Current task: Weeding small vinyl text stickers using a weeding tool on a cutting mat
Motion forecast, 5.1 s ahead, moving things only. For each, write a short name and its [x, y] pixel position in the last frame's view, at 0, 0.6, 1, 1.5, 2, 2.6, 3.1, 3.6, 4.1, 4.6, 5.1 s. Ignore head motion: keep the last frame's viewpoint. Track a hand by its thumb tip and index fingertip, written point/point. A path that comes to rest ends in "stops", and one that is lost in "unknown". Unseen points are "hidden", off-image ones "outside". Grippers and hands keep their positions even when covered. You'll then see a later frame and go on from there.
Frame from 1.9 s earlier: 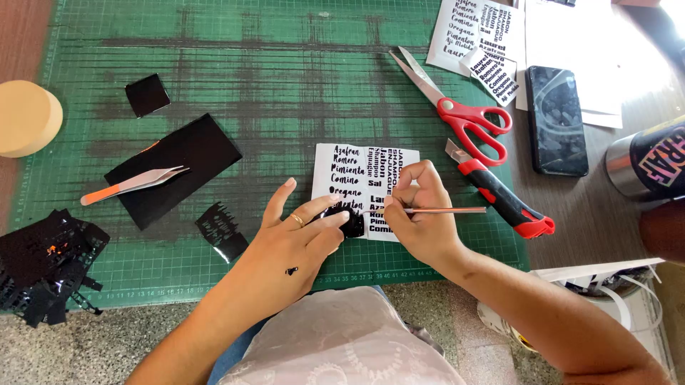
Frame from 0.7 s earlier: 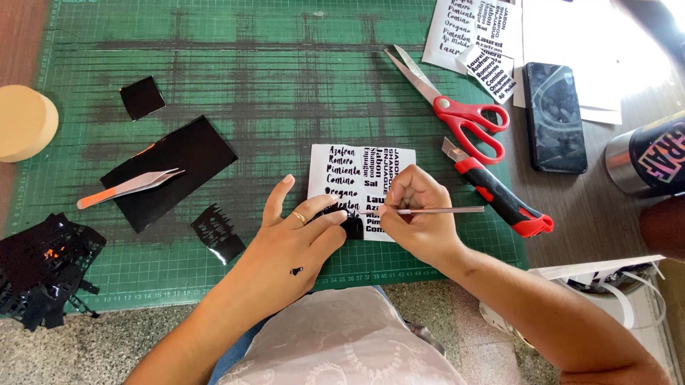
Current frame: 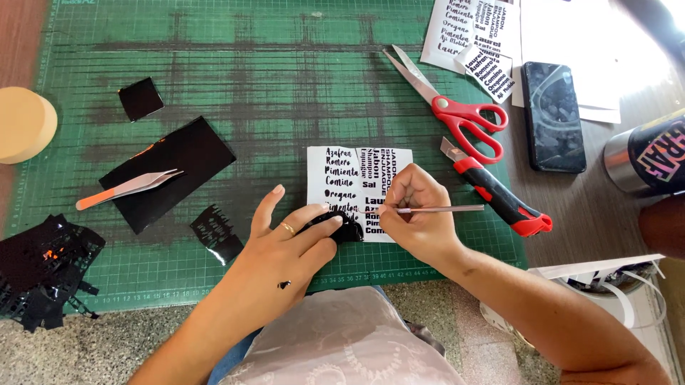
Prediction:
metal weeding tool: [417, 210] [417, 210] [418, 211] [422, 209] [425, 207] [421, 212] [422, 211] [422, 212] [421, 212] [455, 208] [385, 265]
black excess vinyl piece with letter cutouts: [342, 227] [342, 232] [343, 233] [344, 231] [340, 231] [324, 233] [319, 240] [323, 245] [334, 231] [338, 228] [334, 225]
left hand: [306, 252]/[322, 257] [333, 261]/[313, 265] [347, 276]/[324, 256] [352, 285]/[329, 250] [345, 284]/[311, 263] [311, 275]/[298, 271] [307, 274]/[298, 276] [300, 303]/[320, 278] [290, 230]/[336, 210] [300, 220]/[338, 201] [312, 221]/[337, 196]
right hand: [383, 206]/[396, 203] [381, 208]/[395, 202] [382, 209]/[395, 203] [386, 203]/[401, 202] [387, 206]/[402, 200] [386, 208]/[400, 203] [386, 209]/[398, 204] [386, 211]/[398, 206] [387, 210]/[397, 207] [424, 186]/[421, 183] [354, 250]/[354, 254]

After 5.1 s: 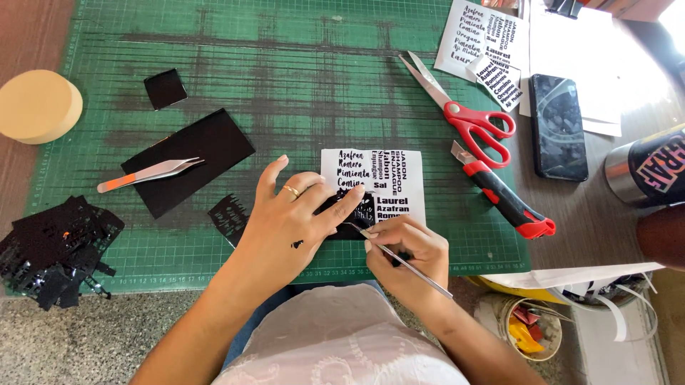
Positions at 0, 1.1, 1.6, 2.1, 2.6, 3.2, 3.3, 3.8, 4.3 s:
metal weeding tool: [398, 259] [400, 255] [402, 254] [401, 254] [401, 263] [398, 268] [399, 268] [415, 270] [417, 231]
black excess vinyl piece with letter cutouts: [353, 217] [354, 221] [356, 216] [356, 217] [354, 224] [352, 225] [352, 225] [351, 227] [348, 230]
left hand: [332, 212]/[357, 189] [315, 210]/[365, 197] [324, 208]/[362, 190] [324, 207]/[363, 190] [324, 242]/[354, 232] [316, 253]/[346, 242] [310, 251]/[347, 241] [313, 251]/[344, 245] [315, 252]/[335, 253]
right hand: [369, 243]/[369, 246] [370, 239]/[370, 242] [373, 239]/[371, 242] [374, 238]/[373, 243] [374, 243]/[375, 248] [368, 241]/[370, 250] [369, 242]/[371, 250] [386, 256]/[383, 260] [379, 221]/[386, 225]

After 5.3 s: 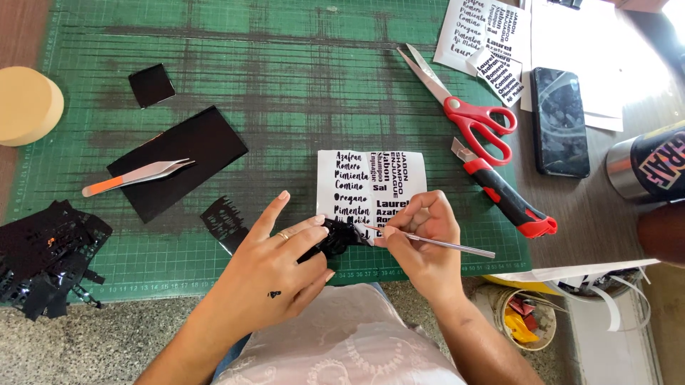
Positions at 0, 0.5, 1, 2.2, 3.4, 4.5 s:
metal weeding tool: [424, 238] [421, 239] [421, 241] [431, 243] [436, 245] [436, 248]
black excess vinyl piece with letter cutouts: [337, 238] [337, 243] [336, 247] [330, 313] [233, 226] hidden
left hand: [330, 269]/[312, 273] [324, 268]/[305, 276] [320, 274]/[307, 282] [294, 354]/[314, 340] [217, 246]/[213, 200] [264, 241]/[280, 209]
right hand: [387, 229]/[405, 218] [381, 229]/[398, 220] [381, 232]/[400, 222] [388, 231]/[412, 221] [394, 229]/[415, 224] [395, 231]/[411, 230]

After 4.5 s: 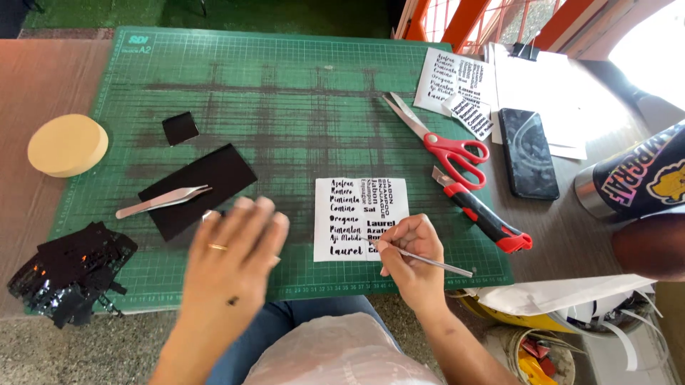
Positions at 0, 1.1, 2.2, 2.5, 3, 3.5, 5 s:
metal weeding tool: [417, 257] [485, 281] [430, 268] [422, 273] [431, 264] [384, 271] [369, 271]
left hand: [266, 248]/[280, 220] [320, 274]/[325, 241] [316, 272]/[323, 250] [321, 273]/[325, 245] [312, 249]/[318, 230] [318, 262]/[321, 252] [320, 263]/[326, 243]
right hand: [381, 244]/[395, 242] [437, 265]/[450, 262] [403, 252]/[400, 239] [398, 252]/[397, 239] [407, 250]/[413, 235] [351, 255]/[360, 255] [346, 253]/[352, 258]

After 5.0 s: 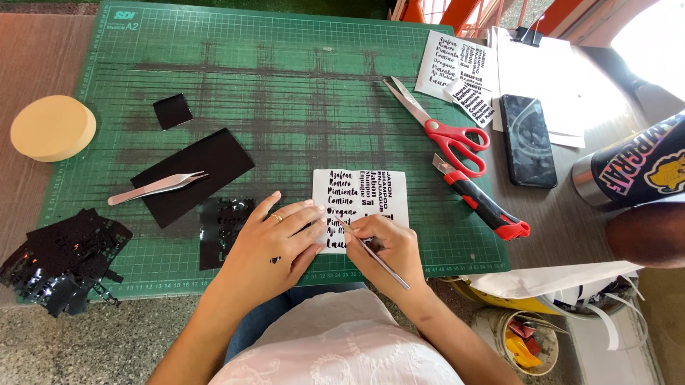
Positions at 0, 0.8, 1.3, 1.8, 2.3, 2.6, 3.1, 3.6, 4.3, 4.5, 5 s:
metal weeding tool: [371, 252] [376, 245] [389, 251] [368, 298] [391, 244] [386, 213] [402, 180] [387, 194] [388, 188] [393, 185] [368, 249]
left hand: [322, 244]/[328, 225] [321, 244]/[327, 225] [322, 243]/[325, 228] [326, 244]/[321, 236] [325, 252]/[323, 231] [318, 221]/[319, 216] [320, 236]/[318, 196] [320, 237]/[327, 189] [323, 236]/[326, 191] [331, 216]/[327, 189] [333, 210]/[330, 187]
right hand: [348, 234]/[354, 240] [355, 231]/[361, 236] [358, 232]/[364, 237] [339, 284]/[361, 286] [370, 229]/[373, 226] [365, 197]/[368, 191] [372, 175]/[376, 167] [354, 184]/[361, 182] [357, 181]/[365, 178] [360, 175]/[371, 174] [331, 228]/[345, 235]

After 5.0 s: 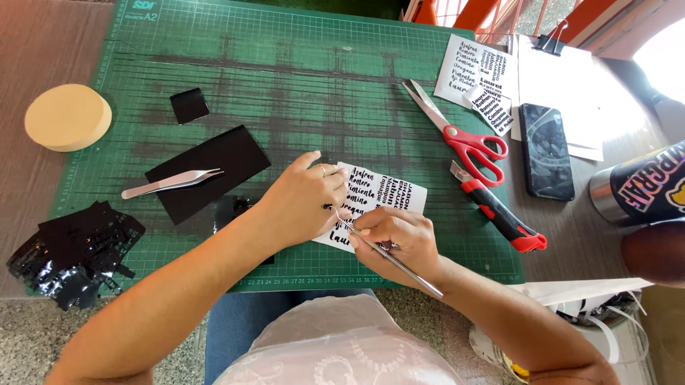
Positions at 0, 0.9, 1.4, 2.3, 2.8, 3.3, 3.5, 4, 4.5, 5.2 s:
metal weeding tool: [387, 256] [405, 209] [402, 211] [406, 207] [403, 209] [408, 202] [409, 202] [414, 206] [410, 211] [426, 206]
right hand: [350, 233]/[365, 240] [376, 194]/[384, 192] [374, 195]/[381, 194] [377, 193]/[384, 190] [373, 195]/[381, 192] [379, 189]/[387, 190] [381, 187]/[391, 188] [383, 191]/[393, 190] [380, 194]/[389, 194] [392, 186]/[401, 188]

